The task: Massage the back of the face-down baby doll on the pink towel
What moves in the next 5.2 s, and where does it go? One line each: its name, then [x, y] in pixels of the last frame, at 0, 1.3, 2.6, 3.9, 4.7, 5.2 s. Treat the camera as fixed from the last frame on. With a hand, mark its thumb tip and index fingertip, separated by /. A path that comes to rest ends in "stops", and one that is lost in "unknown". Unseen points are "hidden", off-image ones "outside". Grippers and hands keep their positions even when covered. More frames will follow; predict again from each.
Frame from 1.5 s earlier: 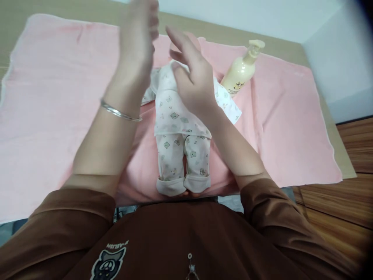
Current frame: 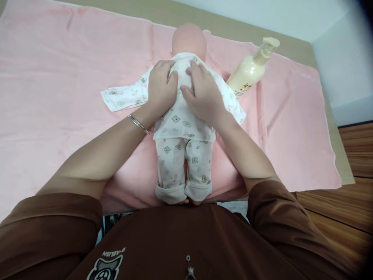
left hand: [174, 70]/[180, 66] [185, 78]/[185, 77] unknown
right hand: [187, 87]/[186, 73] [194, 78]/[197, 80] [193, 83]/[195, 87] [193, 74]/[198, 75] [194, 75]/[197, 77] [194, 76]/[195, 81]

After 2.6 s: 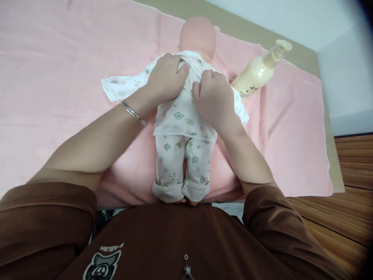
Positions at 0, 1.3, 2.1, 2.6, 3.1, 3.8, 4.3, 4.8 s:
right hand: [199, 80]/[201, 84] [200, 70]/[204, 73] [201, 72]/[204, 74] [201, 73]/[201, 78] [199, 82]/[196, 84] [194, 85]/[195, 80] [202, 73]/[206, 69] [197, 72]/[203, 75]

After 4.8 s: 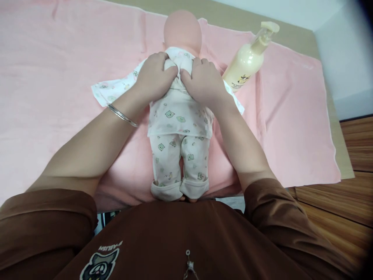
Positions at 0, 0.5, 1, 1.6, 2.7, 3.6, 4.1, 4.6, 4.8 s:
left hand: [174, 69]/[177, 70] [174, 66]/[172, 67] [178, 67]/[177, 64] [175, 69]/[171, 59] [176, 69]/[175, 71] [180, 73]/[180, 71] [170, 74]/[163, 82] [180, 74]/[179, 74] [174, 77]/[179, 81]

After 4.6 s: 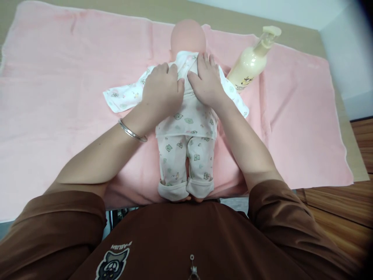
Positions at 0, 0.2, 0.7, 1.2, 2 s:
left hand: [186, 78]/[185, 78] [180, 81]/[185, 84] [183, 74]/[182, 65] [190, 76]/[179, 68] [177, 74]/[176, 64]
right hand: [191, 72]/[196, 55] [192, 73]/[196, 57] [191, 75]/[193, 78] [192, 74]/[197, 72] [199, 72]/[191, 63]

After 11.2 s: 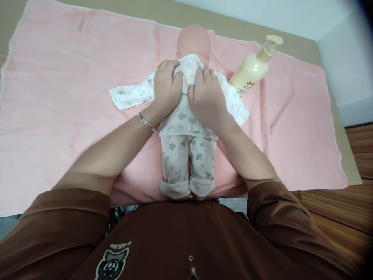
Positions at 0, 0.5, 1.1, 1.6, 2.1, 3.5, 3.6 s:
left hand: [176, 74]/[183, 65] [177, 75]/[184, 67] [194, 89]/[196, 77] [194, 83]/[192, 76] [189, 74]/[189, 74] [188, 75]/[190, 65] [188, 75]/[189, 64]
right hand: [193, 86]/[197, 69] [194, 83]/[201, 68] [204, 71]/[204, 67] [200, 76]/[199, 80] [190, 87]/[189, 71] [195, 73]/[202, 74] [195, 74]/[202, 74]

